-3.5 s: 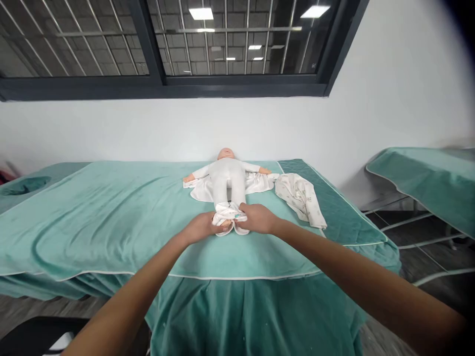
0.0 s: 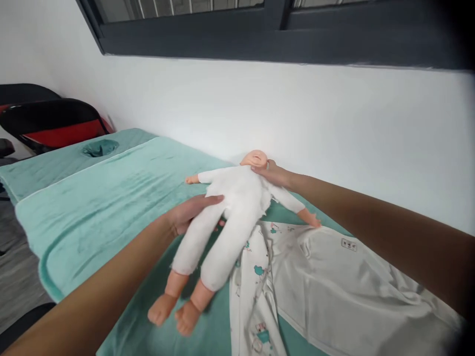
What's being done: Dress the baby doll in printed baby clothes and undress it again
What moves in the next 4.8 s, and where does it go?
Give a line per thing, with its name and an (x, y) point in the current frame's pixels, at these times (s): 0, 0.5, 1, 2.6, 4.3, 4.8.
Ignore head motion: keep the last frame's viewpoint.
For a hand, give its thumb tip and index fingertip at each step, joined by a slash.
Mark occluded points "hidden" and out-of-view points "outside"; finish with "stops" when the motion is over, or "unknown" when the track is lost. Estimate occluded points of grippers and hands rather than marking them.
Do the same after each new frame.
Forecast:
baby doll with white cloth body: (236, 198) (226, 195) stops
white baby shirt with teal print: (338, 287) (338, 287) (433, 340) hidden outside outside
left hand: (226, 196)/(232, 209) (214, 204)/(207, 199) unknown

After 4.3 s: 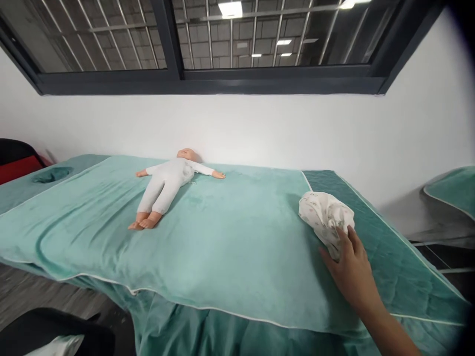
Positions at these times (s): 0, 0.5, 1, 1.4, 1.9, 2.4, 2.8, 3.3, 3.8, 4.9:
cream printed baby wrap shirt: (327, 218) (324, 219) (276, 213) (245, 209) (253, 210) (258, 228) (257, 233) (282, 231) (280, 230) (285, 237)
cream printed baby pants: hidden hidden hidden hidden hidden hidden hidden (259, 204) (258, 204) (268, 208)

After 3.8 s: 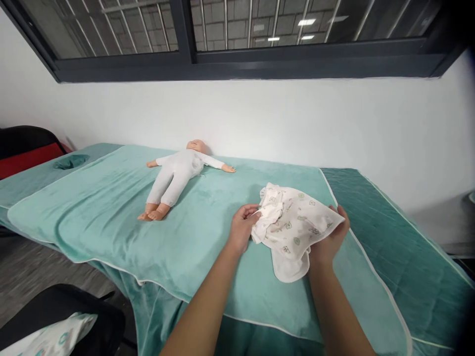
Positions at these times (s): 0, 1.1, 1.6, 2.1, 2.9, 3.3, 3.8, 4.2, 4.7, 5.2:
cream printed baby wrap shirt: (297, 232) (303, 241) (286, 251) (296, 239) (262, 228) (260, 225) (268, 227) stops
cream printed baby pants: (272, 202) (283, 206) (283, 210) (292, 209) (320, 199) (465, 212) (384, 243) (365, 239) (368, 229) (371, 232)
left hand: (261, 211)/(257, 205) (252, 211)/(250, 200) (257, 219)/(252, 203) (249, 218)/(244, 200) (219, 209)/(213, 192) (186, 198)/(183, 189) (230, 215)/(235, 204) (231, 220)/(238, 213) stops

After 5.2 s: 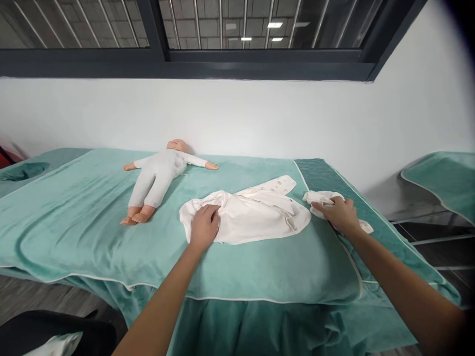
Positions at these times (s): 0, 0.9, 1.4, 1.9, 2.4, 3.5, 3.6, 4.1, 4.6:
cream printed baby wrap shirt: (249, 218) (249, 217) (243, 220) (250, 216) (265, 207) (259, 208) (260, 212) (246, 219) (246, 217)
cream printed baby pants: (330, 207) (348, 220) stops
left hand: (215, 213)/(221, 208) (207, 202)/(213, 196) (226, 202)/(231, 197) (245, 187)/(242, 185) (216, 164)/(221, 161) (190, 185)/(191, 183) (194, 187)/(191, 188) (215, 197)/(215, 191) (233, 197)/(228, 185)
right hand: (316, 202)/(329, 200) (338, 211)/(337, 207) (251, 197)/(247, 191) (255, 175)/(249, 174) (314, 145)/(296, 144) (329, 186)/(315, 183) (326, 185)/(314, 183) (274, 193)/(265, 186) (252, 200)/(259, 192)

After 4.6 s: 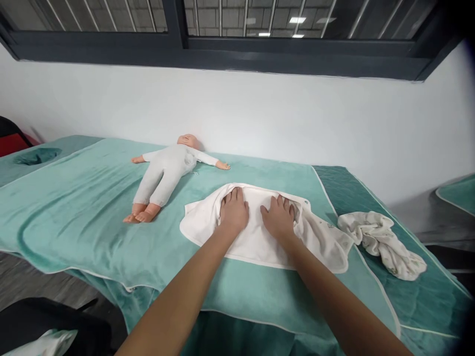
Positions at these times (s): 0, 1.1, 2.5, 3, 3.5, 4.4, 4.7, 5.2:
cream printed baby wrap shirt: (257, 225) (255, 204) (250, 201) (250, 201) (249, 200) (255, 200) (258, 198) (262, 202)
left hand: (245, 202)/(240, 188) (246, 182)/(238, 173) (193, 197)/(189, 193) (196, 187)/(195, 189) (191, 184)/(191, 181) (223, 204)/(225, 200) (256, 222)/(259, 218) (250, 216)/(246, 220)
right hand: (266, 207)/(273, 198) (265, 183)/(272, 176) (263, 213)/(269, 201) (264, 214)/(265, 205) (265, 214)/(264, 206) (267, 215)/(264, 207) (267, 214)/(265, 206) (241, 189)/(242, 185)

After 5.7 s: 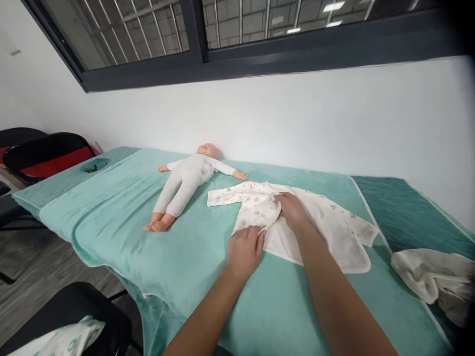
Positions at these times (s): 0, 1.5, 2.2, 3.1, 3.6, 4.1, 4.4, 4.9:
left hand: (262, 234)/(261, 233) (243, 227)/(247, 225) (246, 228)/(249, 224) (245, 228)/(249, 223) (245, 228)/(250, 224) (205, 232)/(214, 229) (155, 204)/(156, 199) (177, 175)/(187, 186)

